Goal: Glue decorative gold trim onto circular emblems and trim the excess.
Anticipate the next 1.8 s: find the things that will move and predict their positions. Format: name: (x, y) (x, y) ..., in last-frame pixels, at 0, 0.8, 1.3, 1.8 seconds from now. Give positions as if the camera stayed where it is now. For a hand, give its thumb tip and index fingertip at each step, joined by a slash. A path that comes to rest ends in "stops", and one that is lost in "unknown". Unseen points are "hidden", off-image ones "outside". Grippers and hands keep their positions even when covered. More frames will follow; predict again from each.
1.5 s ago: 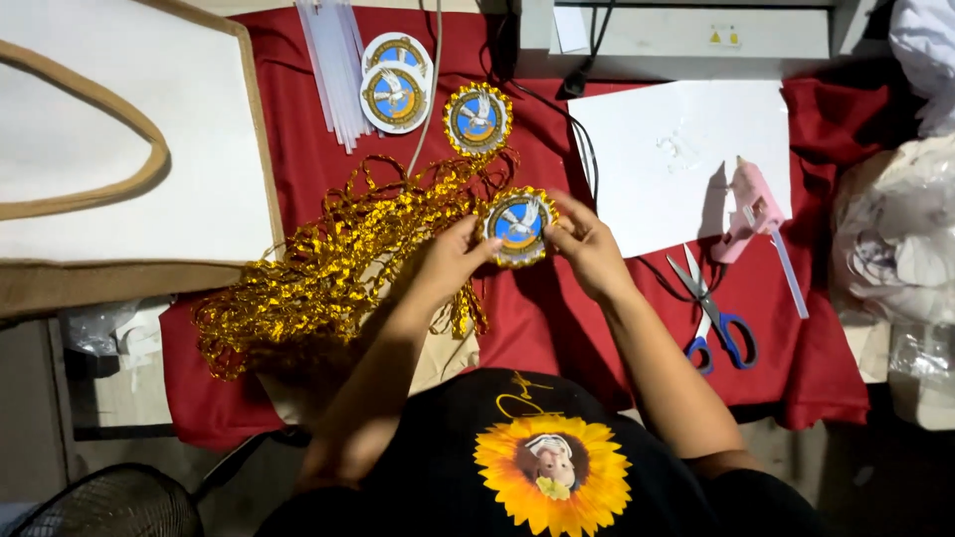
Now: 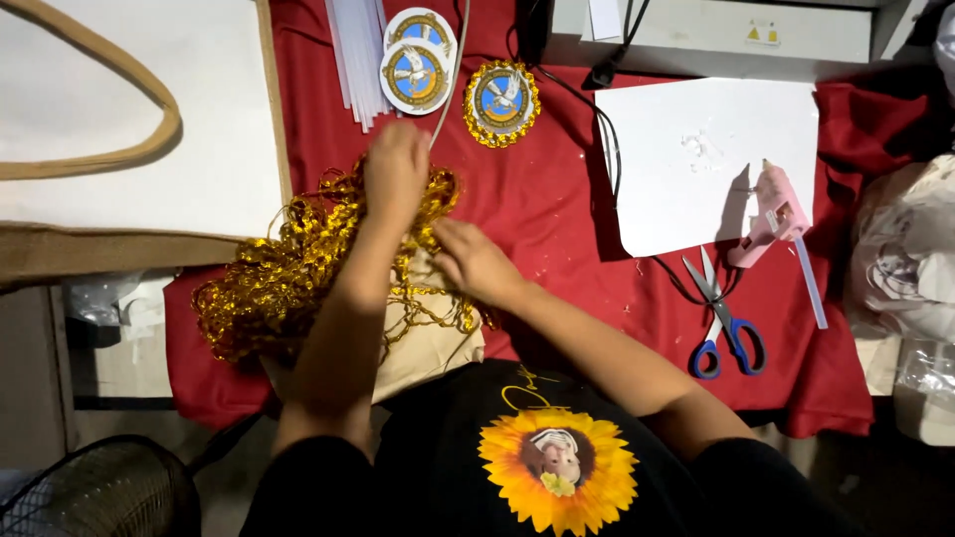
white-edged circular emblem: (415, 76) (369, 88) (516, 219) (519, 228)
bundle of gold trim: (321, 268) (342, 296) stops
left hand: (426, 137)/(416, 138) (370, 121)/(364, 123) (499, 236)/(501, 227) (502, 246)/(502, 233)
right hand: (443, 256)/(443, 221) (542, 290)/(574, 248) (584, 333)/(602, 294) (575, 337)/(586, 306)

